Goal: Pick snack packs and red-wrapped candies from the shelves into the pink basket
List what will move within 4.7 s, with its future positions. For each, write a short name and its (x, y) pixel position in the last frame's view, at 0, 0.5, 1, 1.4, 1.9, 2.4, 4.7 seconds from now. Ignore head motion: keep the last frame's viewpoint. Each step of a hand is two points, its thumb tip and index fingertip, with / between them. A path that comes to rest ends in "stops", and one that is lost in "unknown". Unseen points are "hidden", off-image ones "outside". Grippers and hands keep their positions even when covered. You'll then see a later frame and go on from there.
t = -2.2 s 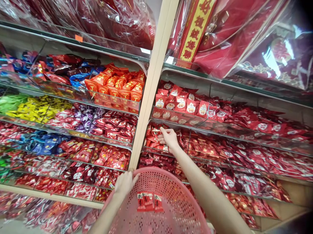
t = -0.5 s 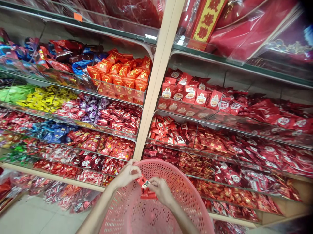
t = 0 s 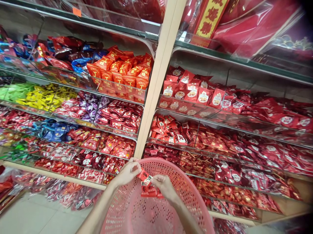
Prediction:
red-wrapped candy with white label: (145, 178) (148, 177) (160, 181) (159, 185) hidden hidden hidden
right hand: (150, 179)/(150, 183) (152, 175)/(151, 176) (161, 177)/(163, 181) (158, 181)/(160, 181) (150, 191)/(148, 182) (168, 137)/(168, 133) unknown

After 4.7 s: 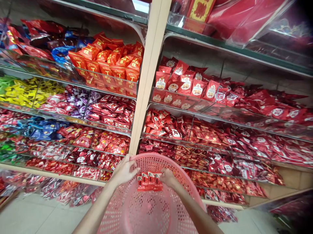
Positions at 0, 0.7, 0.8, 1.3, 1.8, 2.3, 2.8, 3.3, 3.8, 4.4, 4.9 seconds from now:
pink plastic basket: (151, 198) (153, 194) (153, 194) (152, 192) (151, 198) (153, 197) (152, 192) (152, 190) (152, 190) (152, 198) (152, 198)
red-wrapped candy with white label: hidden hidden hidden (158, 121) (152, 161) (145, 173) hidden hidden hidden hidden hidden
red-wrapped candy with white label: hidden hidden hidden hidden hidden hidden hidden hidden (159, 124) (142, 172) (141, 167)
left hand: (139, 168)/(136, 168) (138, 168)/(134, 170) (138, 168)/(133, 170) (138, 168)/(133, 170) (138, 169)/(134, 170) (138, 169)/(134, 170) (138, 169)/(133, 170) (137, 170)/(133, 171) (137, 169)/(134, 171) (138, 166)/(136, 170) (135, 163)/(136, 165)

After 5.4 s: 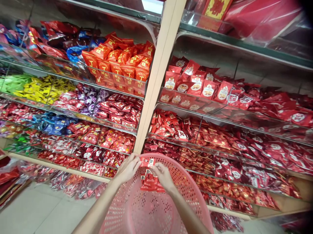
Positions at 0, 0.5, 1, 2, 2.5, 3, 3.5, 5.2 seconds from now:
pink plastic basket: (155, 198) (155, 199) (155, 199) (156, 192) (157, 190) (155, 195) (156, 193) (157, 192)
red-wrapped candy with white label: (148, 162) (157, 171) (157, 176) hidden hidden hidden hidden hidden
red-wrapped candy with white label: hidden hidden hidden hidden (172, 127) (148, 176) (146, 170) (136, 188)
left hand: (141, 162)/(141, 162) (143, 164)/(140, 166) (144, 164)/(140, 167) (143, 163)/(141, 166) (143, 164)/(139, 168) (143, 165)/(142, 169) (142, 163)/(138, 168) (144, 163)/(142, 165)
right hand: (153, 165)/(152, 169) (163, 165)/(162, 167) (161, 168)/(158, 169) (161, 148)/(157, 143) (172, 127)/(173, 128) (150, 175)/(150, 177) (152, 166)/(150, 169) (140, 180)/(135, 179)

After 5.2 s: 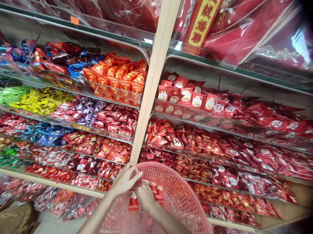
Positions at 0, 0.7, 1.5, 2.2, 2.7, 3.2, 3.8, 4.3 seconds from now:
pink plastic basket: (155, 203) (154, 197) (156, 193) (154, 210) (155, 208) (156, 201) (155, 198) (154, 201)
red-wrapped candy with white label: hidden hidden (161, 137) (140, 189) (138, 192) hidden hidden hidden
right hand: (137, 191)/(132, 190) (158, 151)/(156, 153) (166, 137)/(165, 138) (141, 181)/(139, 184) (136, 188)/(134, 182) (132, 208)/(134, 196) (155, 130)/(159, 124) (156, 134)/(162, 126)

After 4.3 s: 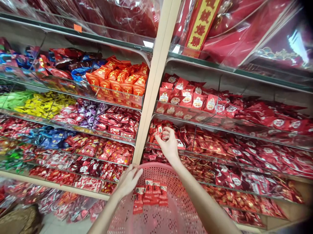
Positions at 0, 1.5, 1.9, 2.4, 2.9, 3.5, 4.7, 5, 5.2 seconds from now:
pink plastic basket: (157, 203) (160, 208) (159, 205) (158, 200) (157, 194) (158, 200) (159, 206) (160, 202) (159, 201)
red-wrapped candy with white label: (160, 133) (141, 191) hidden hidden hidden hidden hidden hidden hidden
red-wrapped candy with white label: hidden hidden hidden hidden hidden (161, 140) (156, 190) hidden hidden
right hand: (157, 136)/(164, 128) (142, 199)/(143, 187) (138, 201)/(142, 186) (165, 139)/(166, 134) (159, 126)/(157, 121) (168, 140)/(166, 143) (158, 188)/(162, 198) (161, 175)/(168, 187) (164, 148)/(165, 151)

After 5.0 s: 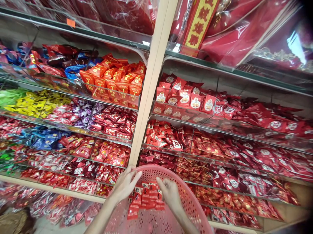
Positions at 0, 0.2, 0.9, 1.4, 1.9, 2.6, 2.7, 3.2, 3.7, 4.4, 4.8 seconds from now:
pink plastic basket: (156, 205) (156, 204) (156, 205) (155, 213) (156, 215) (155, 208) (154, 208) (156, 205) (156, 210) (154, 213) (154, 210)
red-wrapped candy with white label: hidden hidden (161, 135) (161, 181) (161, 192) hidden hidden hidden hidden hidden hidden
red-wrapped candy with white label: hidden hidden hidden hidden hidden hidden hidden hidden (160, 137) (153, 175) (146, 185)
right hand: (158, 178)/(165, 190) (161, 149)/(162, 152) (160, 137)/(165, 132) (163, 185)/(167, 187) (163, 194)/(165, 194) (169, 189)/(166, 191) (166, 180)/(165, 185) (156, 139)/(159, 135) (159, 137)/(159, 137) (157, 165)/(155, 169) (146, 176)/(146, 181)

